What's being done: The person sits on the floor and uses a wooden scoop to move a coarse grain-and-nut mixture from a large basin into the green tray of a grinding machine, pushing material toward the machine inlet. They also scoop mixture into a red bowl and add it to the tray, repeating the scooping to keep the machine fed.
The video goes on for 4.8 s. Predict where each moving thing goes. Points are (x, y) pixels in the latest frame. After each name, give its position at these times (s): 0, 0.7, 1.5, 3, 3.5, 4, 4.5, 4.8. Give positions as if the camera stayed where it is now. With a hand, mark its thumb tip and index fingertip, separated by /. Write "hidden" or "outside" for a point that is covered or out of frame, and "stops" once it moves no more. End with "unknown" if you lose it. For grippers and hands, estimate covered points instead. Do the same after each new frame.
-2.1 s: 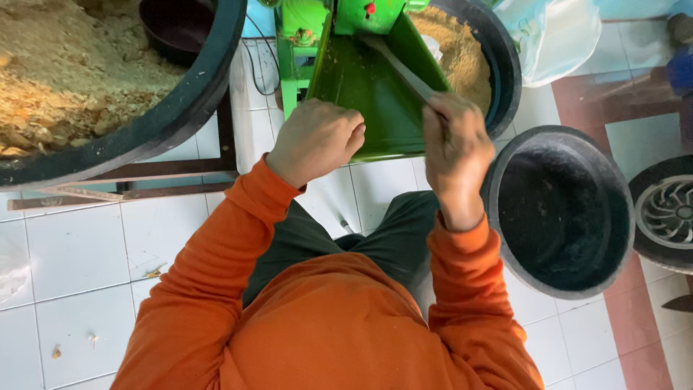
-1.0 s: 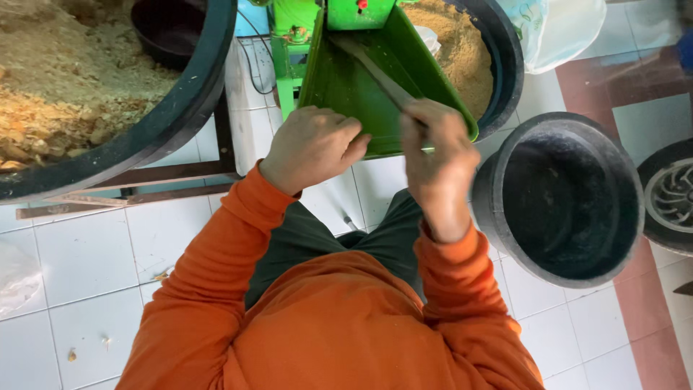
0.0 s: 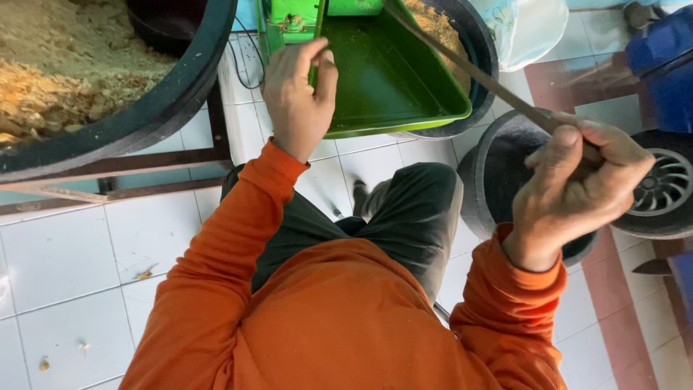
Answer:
long wooden spatula: (498, 90) (496, 144) hidden hidden hidden hidden hidden hidden
dark red bowl: (166, 19) (166, 19) (166, 19) outside (159, 16) (176, 27) outside outside
left hand: (329, 56)/(325, 44) (195, 60)/(169, 34) (127, 76)/(107, 71) (128, 79)/(103, 77) (121, 76)/(102, 77) (120, 77)/(107, 80) (103, 79)/(76, 67) (94, 80)/(68, 69)
right hand: (562, 127)/(570, 132) (615, 206)/(606, 203) outside (191, 16)/outside (193, 34)/(165, 3) (178, 11)/outside outside outside

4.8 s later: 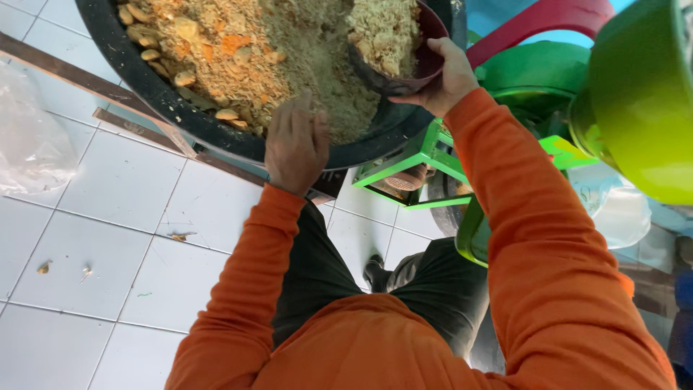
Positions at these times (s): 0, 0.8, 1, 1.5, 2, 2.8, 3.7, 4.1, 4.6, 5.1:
dark red bowl: (398, 49) (584, 228) (601, 242) (599, 242) (605, 234) (628, 250) (648, 265) (652, 263) (663, 269) (663, 275)
small brown twig: hidden (522, 194) (554, 219) (530, 215) (496, 209) (179, 212) hidden hidden hidden hidden
pale thin sliver: hidden hidden hidden hidden hidden hidden hidden (480, 177) (474, 185) (468, 194)
left hand: (320, 114)/(309, 96) (509, 207)/(524, 180) (540, 219)/(555, 209) (518, 211)/(527, 206) (480, 207)/(492, 201) (171, 222)/(180, 209) (501, 203)/(504, 206) (521, 193)/(524, 190) (536, 251)/(536, 254) (509, 253)/(500, 251)
right hand: (429, 38)/(402, 36) (606, 219)/(566, 172) (621, 238)/(590, 199) (593, 225)/(607, 219) (559, 256)/(625, 237) (593, 292)/(680, 277) (641, 308)/(667, 298) (643, 305)/(667, 294) (664, 309)/(662, 283) (658, 315)/(653, 287)

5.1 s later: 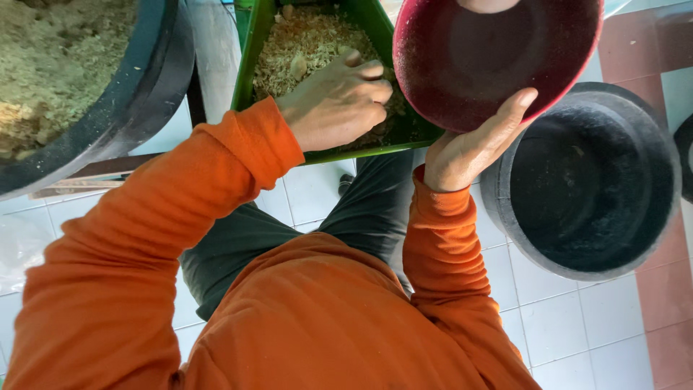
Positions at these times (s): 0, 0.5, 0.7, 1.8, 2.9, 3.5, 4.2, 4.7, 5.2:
dark red bowl: (496, 49) (498, 37) (483, 33) outside (125, 8) outside outside (387, 24) (392, 26)
pale thin sliver: (313, 76) (310, 90) (108, 175) hidden (144, 209) stops
left hand: (366, 122)/(353, 126) (276, 99)/(267, 96) (94, 183)/(86, 185) (67, 96)/outside (48, 104)/(2, 87) (49, 106)/outside outside (286, 0)/outside (330, 20)/outside
right hand: (528, 104)/(539, 64) (531, 98)/(562, 58) (534, 106)/(545, 38) outside (144, 24)/outside outside outside (416, 7)/outside (410, 44)/outside

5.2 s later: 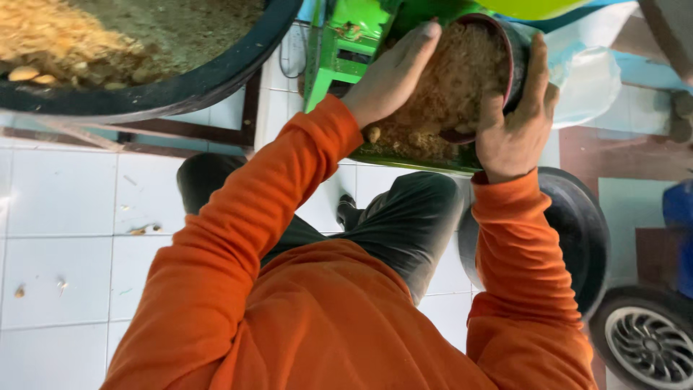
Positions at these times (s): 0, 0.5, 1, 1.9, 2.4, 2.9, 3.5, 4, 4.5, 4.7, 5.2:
long wooden spatula: (671, 27) hidden hidden hidden hidden hidden hidden (560, 140) (485, 91) (516, 107) (495, 107)
dark red bowl: (484, 78) (479, 76) (501, 79) (484, 89) hidden hidden outside stops
left hand: (436, 58)/(443, 16) (436, 55)/(446, 11) (425, 70)/(432, 48) (399, 110)/(402, 73) unknown
right hand: (496, 95)/(542, 50) (459, 124)/(497, 76) (475, 124)/(539, 85) (464, 148)/(512, 116) (483, 140)/(521, 95) (610, 108)/(604, 111) (528, 225)/(542, 218) (629, 159)/(663, 170) (506, 101)/(541, 107) (549, 111)/(599, 117) (514, 117)/(551, 131)

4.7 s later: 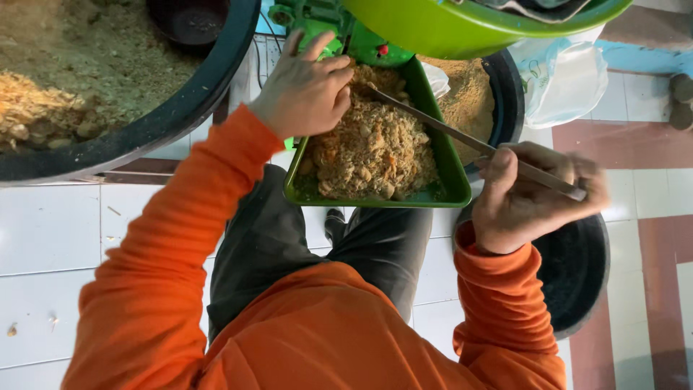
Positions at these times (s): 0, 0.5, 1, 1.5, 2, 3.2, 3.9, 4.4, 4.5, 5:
long wooden spatula: (471, 143) (448, 144) (433, 134) (432, 135) (429, 146) (438, 140) (428, 142) (461, 144) (461, 145) (430, 130)
left hand: (347, 93)/(345, 80) (350, 101)/(328, 99) (351, 100)/(329, 96) (349, 97)/(331, 93) (347, 109)/(325, 107) (353, 146)/(358, 127) (356, 159)/(357, 143) (350, 68)/(348, 74) (342, 77)/(342, 81) (357, 125)/(349, 112)
right hand: (503, 148)/(555, 155) (469, 155)/(505, 171) (444, 154)/(480, 165) (456, 154)/(490, 164) (443, 162)/(477, 175) (461, 163)/(492, 178) (441, 169)/(471, 173) (493, 174)/(529, 183) (479, 169)/(515, 178) (453, 166)/(482, 168)

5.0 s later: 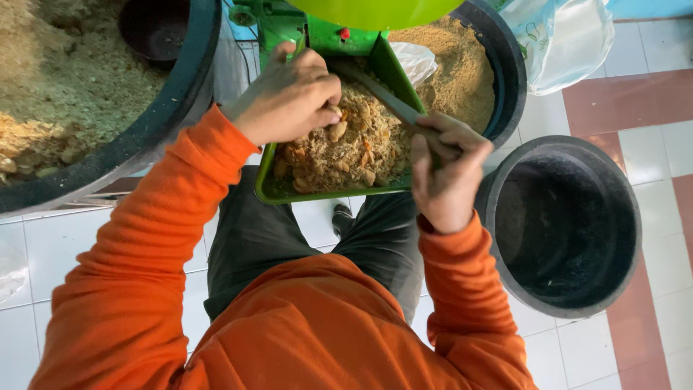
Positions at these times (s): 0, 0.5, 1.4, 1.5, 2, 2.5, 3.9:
long wooden spatula: (403, 110) (409, 122) (394, 113) (405, 124) (441, 132) (385, 129) (422, 125)
left hand: (335, 117)/(325, 105) (302, 106)/(297, 107) (300, 159)/(300, 159) (303, 156)/(301, 158) (315, 69)/(315, 71) (294, 166)/(297, 145) (307, 116)/(306, 107)
right hand: (432, 145)/(461, 143) (440, 150)/(470, 153) (413, 147)/(440, 148) (425, 149)/(451, 154) (490, 176)/(514, 182) (407, 162)/(436, 162) (464, 161)/(485, 166)

